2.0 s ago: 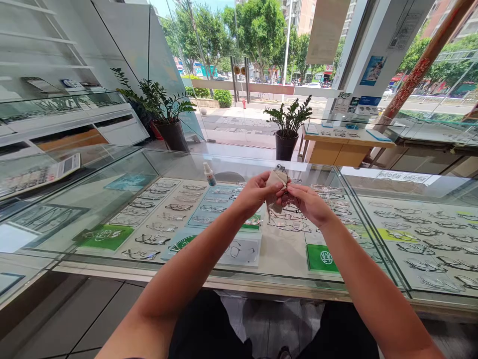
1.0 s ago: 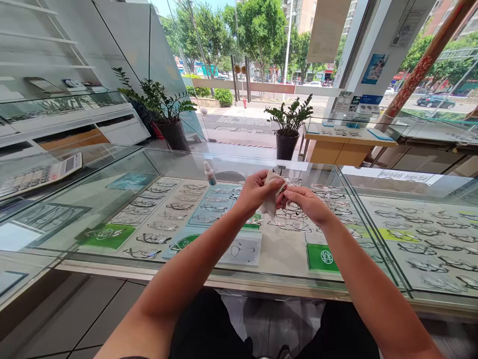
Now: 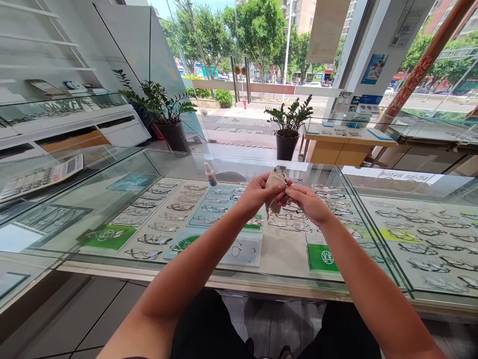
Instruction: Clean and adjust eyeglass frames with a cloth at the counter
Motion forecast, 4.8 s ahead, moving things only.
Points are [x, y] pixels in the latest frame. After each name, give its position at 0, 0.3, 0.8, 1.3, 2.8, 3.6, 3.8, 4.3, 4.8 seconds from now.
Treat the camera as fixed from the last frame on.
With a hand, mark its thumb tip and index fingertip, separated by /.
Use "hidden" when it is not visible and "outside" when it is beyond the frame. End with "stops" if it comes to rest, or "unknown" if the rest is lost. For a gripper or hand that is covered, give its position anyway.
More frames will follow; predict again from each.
thin-framed eyeglasses: [282, 182] [282, 182] [282, 182] [282, 182] [283, 182] [283, 182] [287, 177] [293, 177] [294, 178]
beige cleaning cloth: [274, 189] [274, 190] [275, 191] [273, 191] [273, 195] [276, 195] [275, 195] [279, 199] [282, 202]
left hand: [288, 184]/[288, 183] [288, 185]/[286, 182] [288, 186]/[282, 186] [287, 185]/[287, 183] [280, 184]/[281, 184] [275, 170]/[277, 181] [276, 171]/[278, 181] [284, 179]/[287, 188] [287, 182]/[290, 193]
right hand: [284, 190]/[278, 199] [284, 190]/[279, 200] [285, 190]/[278, 199] [284, 190]/[279, 199] [289, 188]/[284, 199] [289, 184]/[282, 196] [302, 175]/[292, 184] [302, 174]/[293, 177] [301, 174]/[291, 179]

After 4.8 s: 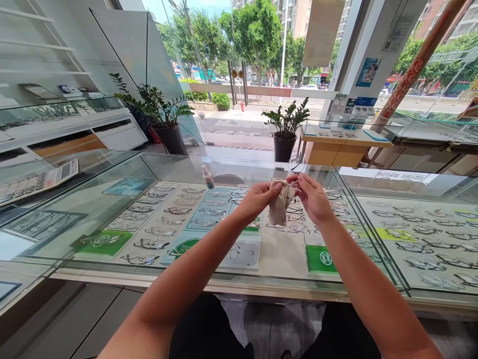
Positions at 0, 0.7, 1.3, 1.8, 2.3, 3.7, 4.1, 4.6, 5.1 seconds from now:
left hand: [284, 184]/[287, 195] [286, 188]/[289, 195] [287, 190]/[288, 195] [289, 194]/[291, 192] [290, 199]/[289, 195] [289, 192]/[291, 194] [289, 196]/[290, 194] [290, 195]/[289, 193] [288, 189]/[287, 191]
right hand: [297, 176]/[288, 181] [292, 180]/[282, 185] [286, 191]/[282, 185] [288, 192]/[283, 184] [288, 191]/[282, 185] [293, 187]/[280, 178] [293, 185]/[280, 177] [290, 184]/[279, 179] [288, 186]/[279, 179]

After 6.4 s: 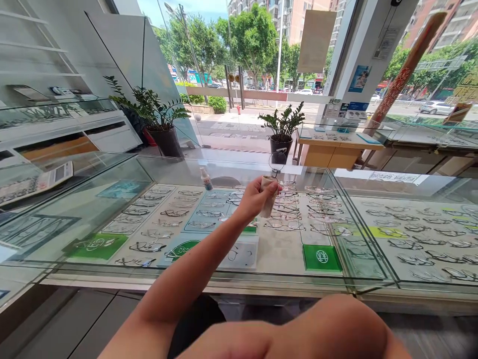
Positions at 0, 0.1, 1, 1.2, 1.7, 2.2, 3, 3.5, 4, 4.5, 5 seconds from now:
thin-framed eyeglasses: [275, 171] [276, 172] [278, 172] [281, 170] [285, 181] [284, 182] [285, 183] [291, 184] [284, 183] [290, 182] [295, 180]
beige cleaning cloth: [267, 196] [269, 198] [270, 196] [274, 192] [279, 203] [278, 201] [280, 203] [279, 204] [278, 204] [282, 206] [274, 203]
left hand: [280, 184]/[276, 186] [281, 184]/[276, 187] [281, 183]/[277, 186] [289, 181]/[284, 182] [292, 194]/[288, 192] [292, 195]/[288, 194] [285, 186]/[289, 190] unknown

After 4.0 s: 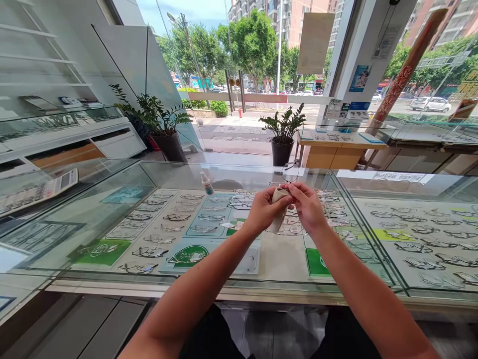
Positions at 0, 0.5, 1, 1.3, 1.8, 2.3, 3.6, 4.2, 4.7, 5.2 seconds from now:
thin-framed eyeglasses: [285, 185] [290, 185] [295, 182] [293, 182] [303, 178] [309, 173] [291, 194] [306, 136] [296, 128] [290, 128]
beige cleaning cloth: [278, 208] [282, 210] [274, 207] [281, 200] [297, 189] [305, 195] [303, 261] stops
left hand: [294, 197]/[289, 196] [286, 188]/[289, 197] [274, 180]/[270, 186] [282, 186]/[275, 194] [297, 207]/[302, 186] [293, 212]/[311, 200] [290, 200]/[282, 178] [289, 152]/[272, 124] [278, 136]/[252, 107] [283, 137]/[254, 119]
right hand: [289, 186]/[287, 187] [295, 183]/[293, 185] [293, 184]/[294, 188] [287, 188]/[287, 195] [301, 183]/[295, 186] [310, 178]/[308, 178] [300, 197]/[301, 201] [351, 132]/[343, 132] [364, 120]/[363, 129] [303, 142]/[324, 122]

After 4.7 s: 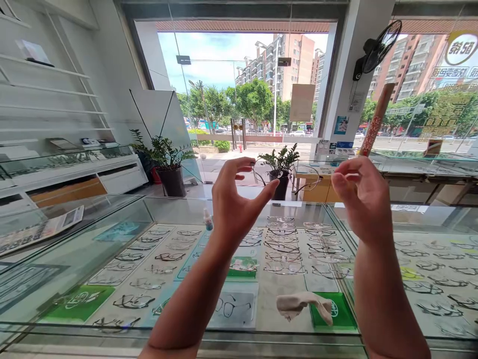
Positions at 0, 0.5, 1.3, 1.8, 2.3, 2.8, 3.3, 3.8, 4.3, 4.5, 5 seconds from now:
left hand: [275, 183]/[256, 163] [279, 181]/[257, 168] [281, 182]/[266, 170] [282, 183]/[269, 170] [285, 184]/[272, 170] [279, 183]/[270, 169] [278, 182]/[271, 170] [278, 182]/[271, 171] [281, 181]/[269, 169] [282, 182]/[271, 170] [280, 180]/[271, 165]
right hand: [334, 174]/[337, 178] [295, 185]/[310, 170] [303, 181]/[311, 167] [306, 184]/[311, 166] [307, 184]/[310, 169] [307, 183]/[312, 168] stops

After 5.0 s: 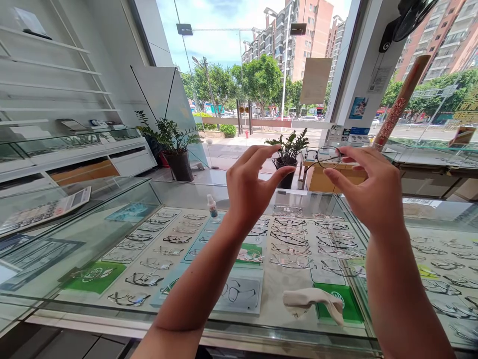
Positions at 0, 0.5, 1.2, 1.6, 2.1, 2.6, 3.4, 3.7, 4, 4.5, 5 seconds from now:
thin-framed eyeglasses: [308, 157] [303, 153] stops
left hand: [294, 166]/[284, 148] [286, 164]/[276, 142] [289, 165]/[272, 142] [292, 167]/[275, 147] [291, 166]/[274, 145] [284, 165]/[266, 141] [285, 164]/[269, 142] stops
right hand: [327, 169]/[331, 149] [321, 166]/[324, 145] [318, 168]/[325, 150] [316, 169]/[325, 151] [314, 169]/[326, 150] [337, 157]/[332, 153] [335, 157]/[333, 157] stops

